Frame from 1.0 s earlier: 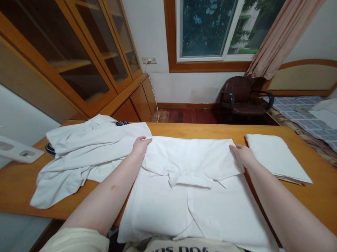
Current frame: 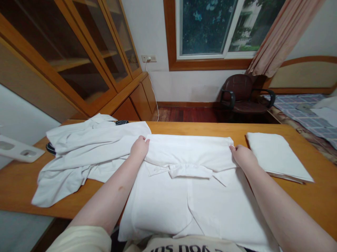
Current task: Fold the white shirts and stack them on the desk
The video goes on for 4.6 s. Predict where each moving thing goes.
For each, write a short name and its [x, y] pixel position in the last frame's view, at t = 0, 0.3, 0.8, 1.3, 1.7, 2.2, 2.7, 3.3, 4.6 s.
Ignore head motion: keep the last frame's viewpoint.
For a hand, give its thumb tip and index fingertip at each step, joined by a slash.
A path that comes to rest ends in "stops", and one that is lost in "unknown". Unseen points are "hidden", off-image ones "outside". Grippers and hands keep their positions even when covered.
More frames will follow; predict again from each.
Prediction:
left hand: [148, 139]/[145, 139] [181, 149]/[179, 139] [168, 150]/[164, 140] [149, 142]/[147, 138] [153, 138]/[149, 131] [161, 150]/[161, 146] [148, 138]/[151, 135] [146, 133]/[143, 133] [167, 150]/[165, 140]
right hand: [232, 146]/[235, 151] [198, 150]/[199, 141] [212, 146]/[217, 137] [219, 144]/[227, 137] [221, 144]/[227, 137] [175, 168]/[175, 156] [176, 167]/[175, 156] unknown

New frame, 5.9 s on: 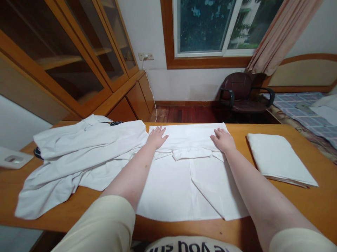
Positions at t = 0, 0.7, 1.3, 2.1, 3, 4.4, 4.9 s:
left hand: [168, 135]/[165, 128] [179, 159]/[181, 150] [174, 157]/[179, 157] [171, 154]/[174, 153] [176, 158]/[182, 152] [194, 206]/[201, 207] [161, 152]/[166, 146]
right hand: [212, 135]/[215, 130] [205, 158]/[203, 153] [208, 159]/[204, 159] [214, 149]/[211, 149] [206, 156]/[203, 156] [205, 156]/[205, 145] [204, 157]/[205, 146]

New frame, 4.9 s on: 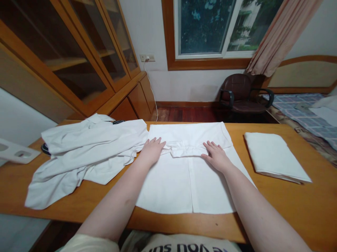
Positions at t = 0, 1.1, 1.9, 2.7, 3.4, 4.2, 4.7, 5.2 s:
left hand: [161, 150]/[166, 144] [171, 154]/[174, 150] [174, 160]/[174, 163] [174, 156]/[174, 157] [172, 150]/[173, 151] [174, 154]/[176, 155] [172, 155]/[175, 155] [176, 157]/[179, 155]
right hand: [202, 155]/[203, 144] [200, 157]/[198, 148] [207, 159]/[206, 163] [205, 153]/[202, 152] [182, 151]/[180, 152] [180, 149]/[182, 152] [186, 151]/[189, 152] [200, 150]/[201, 151]

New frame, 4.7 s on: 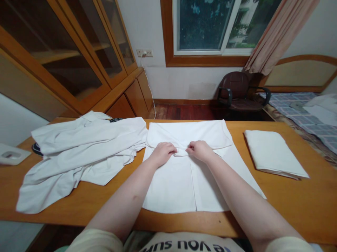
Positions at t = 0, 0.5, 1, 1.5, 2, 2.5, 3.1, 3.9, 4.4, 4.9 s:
left hand: [173, 153]/[177, 153] [177, 155]/[181, 154] [177, 155]/[177, 156] [175, 156]/[178, 157] [175, 159]/[176, 160] [170, 152]/[175, 150] [173, 151]/[176, 150] [173, 151]/[175, 152] stops
right hand: [188, 150]/[190, 151] [201, 148]/[203, 149] [212, 146]/[210, 143] [208, 155]/[202, 155] [209, 157]/[206, 159] [209, 155]/[206, 156] [214, 150]/[212, 150] [201, 156]/[200, 158] [181, 154]/[181, 153] [175, 156]/[177, 159]

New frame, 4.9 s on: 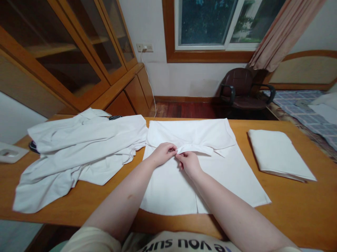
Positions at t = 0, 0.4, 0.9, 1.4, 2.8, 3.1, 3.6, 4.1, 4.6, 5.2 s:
left hand: [175, 153]/[177, 153] [175, 151]/[176, 152] [175, 150]/[176, 150] [174, 153]/[178, 151] [177, 157]/[178, 157] [177, 156]/[177, 158] [177, 157]/[179, 156] [174, 150]/[175, 151] [195, 165]/[191, 146] [174, 162]/[177, 152]
right hand: [175, 156]/[178, 159] [177, 154]/[176, 158] [178, 152]/[179, 158] [178, 153]/[178, 159] [202, 151]/[199, 149] [199, 149]/[199, 151] [201, 147]/[204, 148] [213, 147]/[213, 147] [195, 162]/[193, 147] [217, 163]/[213, 157]

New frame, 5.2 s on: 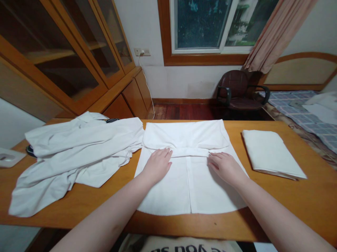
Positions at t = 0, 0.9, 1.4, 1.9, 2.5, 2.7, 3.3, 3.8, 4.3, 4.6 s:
white collared shirt: [187, 165] [187, 165] [189, 167] [188, 156] [192, 154] [194, 158] [193, 163] [191, 164] [191, 167] [192, 168]
left hand: [170, 163]/[173, 154] [156, 142]/[158, 140] [152, 128]/[149, 119] [151, 119]/[149, 117] [139, 139]/[134, 135] [128, 158]/[132, 154] [141, 169]/[138, 161] [138, 168]/[141, 166] [135, 173]/[140, 171] [134, 174]/[136, 167]
right hand: [211, 163]/[208, 158] [217, 144]/[216, 144] [218, 125]/[218, 125] [224, 120]/[227, 120] [249, 136]/[252, 132] [254, 153]/[257, 149] [249, 169]/[246, 164] [248, 171]/[247, 168] [247, 175]/[247, 171] [247, 174]/[250, 172]

